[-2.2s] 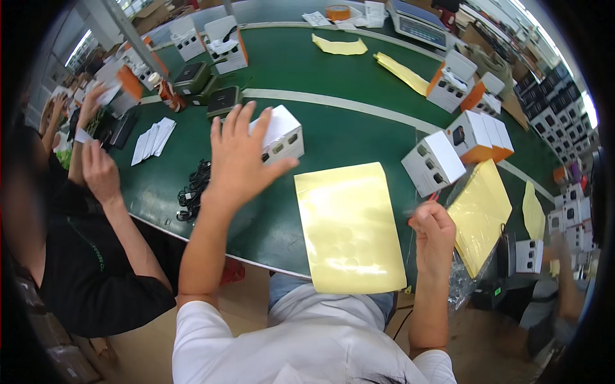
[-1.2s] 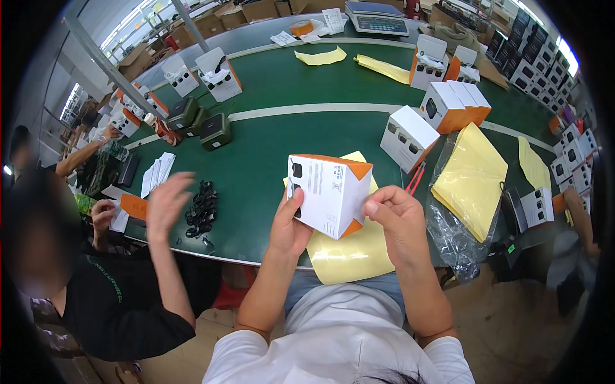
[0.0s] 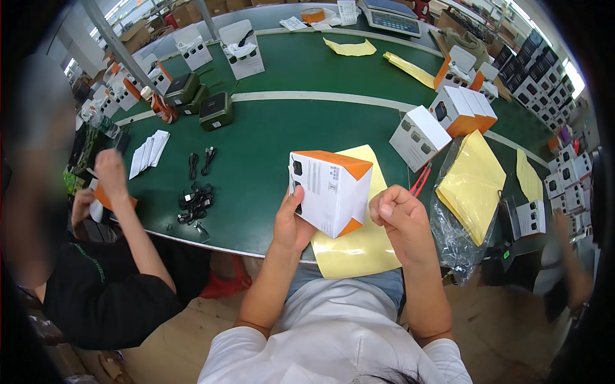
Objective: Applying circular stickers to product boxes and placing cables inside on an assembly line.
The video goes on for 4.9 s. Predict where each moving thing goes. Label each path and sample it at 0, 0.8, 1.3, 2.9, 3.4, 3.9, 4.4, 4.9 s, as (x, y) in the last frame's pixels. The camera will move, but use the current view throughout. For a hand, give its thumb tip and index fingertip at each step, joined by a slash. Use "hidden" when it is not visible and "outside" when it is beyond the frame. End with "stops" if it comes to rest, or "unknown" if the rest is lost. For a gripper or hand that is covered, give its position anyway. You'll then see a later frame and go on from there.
white and orange product box: (330, 192) (327, 190) (319, 187) (314, 191) (317, 187) (320, 192) (465, 226) (517, 175)
right hand: (380, 210)/(381, 205) (352, 207)/(358, 204) (344, 199)/(355, 199) (317, 207)/(333, 176) (330, 195)/(332, 177) (361, 190)/(381, 148) (485, 236)/(499, 204) (519, 175)/(532, 179)

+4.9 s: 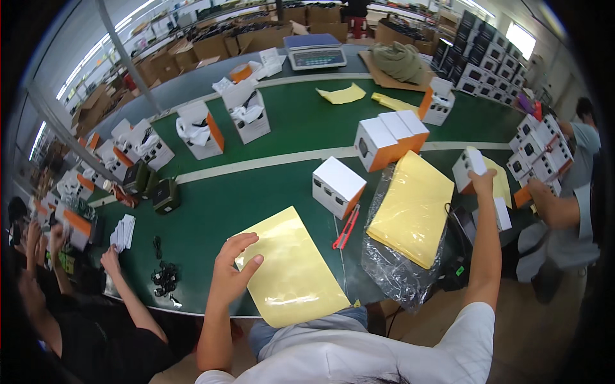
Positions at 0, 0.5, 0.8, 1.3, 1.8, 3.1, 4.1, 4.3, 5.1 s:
white and orange product box: (338, 187) (329, 188) (286, 205) (199, 217) (197, 217) (197, 217) (207, 216) (228, 227) (243, 238)
yellow sheet of round stickers: (288, 269) (286, 267) (286, 270) (286, 270) (271, 274) (267, 271) (242, 269) stops
red utility knife: (346, 228) (346, 228) (346, 228) (346, 227) (334, 248) (305, 253) (295, 233) (262, 226) (265, 217)
left hand: (261, 257)/(257, 238) (284, 278)/(279, 249) (268, 231)/(249, 186) (201, 235)/(184, 220) (270, 295)/(270, 267) (295, 279)/(293, 242) (203, 230)/(197, 214) (219, 241)/(213, 222) (236, 250)/(229, 227)
right hand: (470, 170)/(486, 168) (337, 207)/(350, 157) (308, 220)/(292, 180) (346, 227)/(355, 211) (333, 251)/(324, 238) (298, 259)/(301, 252) (283, 240)/(289, 234) (252, 233)/(259, 226) (244, 227)/(250, 213)

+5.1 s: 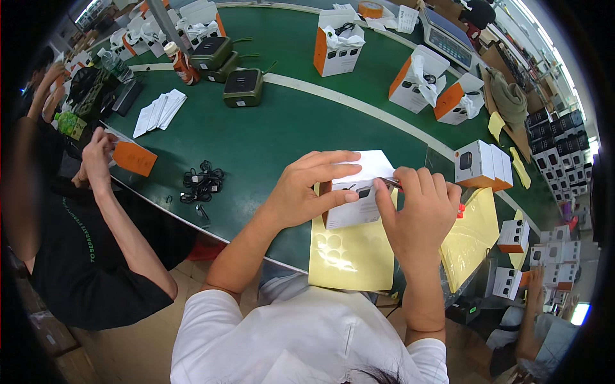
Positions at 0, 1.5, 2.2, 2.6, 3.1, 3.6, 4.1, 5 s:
white and orange product box: (357, 187) (332, 144) (332, 144) (332, 144) (335, 141) (336, 168) (342, 177) (344, 174)
yellow sheet of round stickers: (353, 240) (353, 240) (346, 223) (347, 223) (335, 220) stops
red utility knife: (423, 195) (390, 229) (368, 225) (374, 227) (408, 222) (403, 209) (405, 210) (383, 228)
left hand: (350, 199)/(358, 170) (345, 215)/(353, 195) (340, 239)/(356, 207) (342, 241)/(357, 204) (332, 162)/(341, 130) (304, 142)/(321, 138) (310, 151)/(328, 148) (325, 155)/(336, 141)
right hand: (380, 183)/(400, 176) (393, 233)/(390, 222) (365, 227)/(363, 220) (353, 223)/(362, 221) (390, 217)/(399, 219) (380, 202)/(389, 201) (373, 199)/(389, 202) (382, 203)/(385, 194)

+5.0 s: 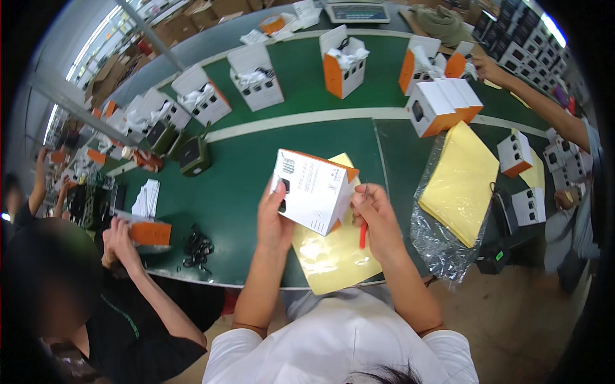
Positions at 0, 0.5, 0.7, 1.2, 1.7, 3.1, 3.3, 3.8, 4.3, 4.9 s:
white and orange product box: (312, 190) (410, 110) (410, 118) stops
white and orange product box: (344, 65) (344, 65) (344, 65) (366, 67) (315, 190) (302, 198) (296, 200) (286, 203) (292, 201) (293, 203)
red utility knife: (364, 223) (373, 231) (376, 225) (372, 232) (363, 219) (360, 234) stops
left hand: (282, 184)/(290, 165) (427, 122)/(409, 98) (378, 98)/(354, 74) (369, 83)/(338, 61) (296, 230)/(275, 185) (286, 217)/(285, 207) (285, 214)/(284, 206) (278, 215)/(274, 186) (279, 218)/(285, 201) (287, 222)/(293, 201)
right hand: (352, 200)/(356, 189) (378, 207)/(373, 199) (379, 214)/(378, 196) (375, 221)/(373, 201) (361, 224)/(366, 198) (316, 204)/(312, 177) (307, 210)/(305, 189) (301, 219)/(289, 198) (309, 223)/(291, 204) (315, 228)/(306, 213)

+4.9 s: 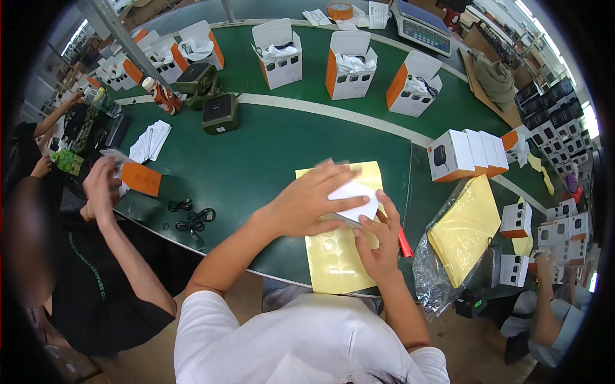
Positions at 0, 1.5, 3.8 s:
white and orange product box: (353, 203) (239, 135) (239, 135)
white and orange product box: (414, 86) (362, 211) (352, 216)
left hand: (339, 219)/(356, 201) (341, 228)/(343, 214) (328, 235)/(337, 226)
right hand: (359, 231)/(363, 216) (359, 236)/(385, 214) (357, 239)/(356, 228)

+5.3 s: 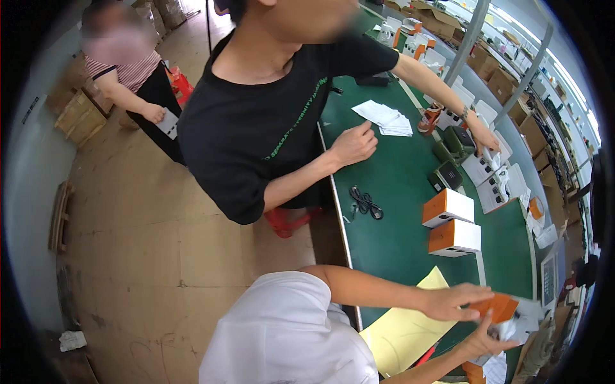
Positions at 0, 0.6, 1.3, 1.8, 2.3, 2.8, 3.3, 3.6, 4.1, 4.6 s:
white and orange product box: (506, 317) (448, 341) (450, 339) (447, 336) (432, 341) (447, 335) (449, 342) stops
left hand: (474, 319)/(491, 294) (436, 340)/(454, 328) (417, 360)/(440, 346) (435, 330)/(439, 326) (439, 333)/(450, 344) (418, 337)/(438, 341) (420, 337)/(439, 343) (424, 335)/(442, 339) (421, 334)/(440, 342) (417, 334)/(432, 340)
right hand: (496, 308)/(519, 334) (446, 352)/(468, 358) (444, 353)/(462, 351) (446, 344)/(456, 341) (440, 348)/(459, 344) (424, 347)/(446, 339) (423, 352)/(446, 341) (423, 351)/(446, 340) (422, 355)/(444, 341) (420, 356)/(440, 341)

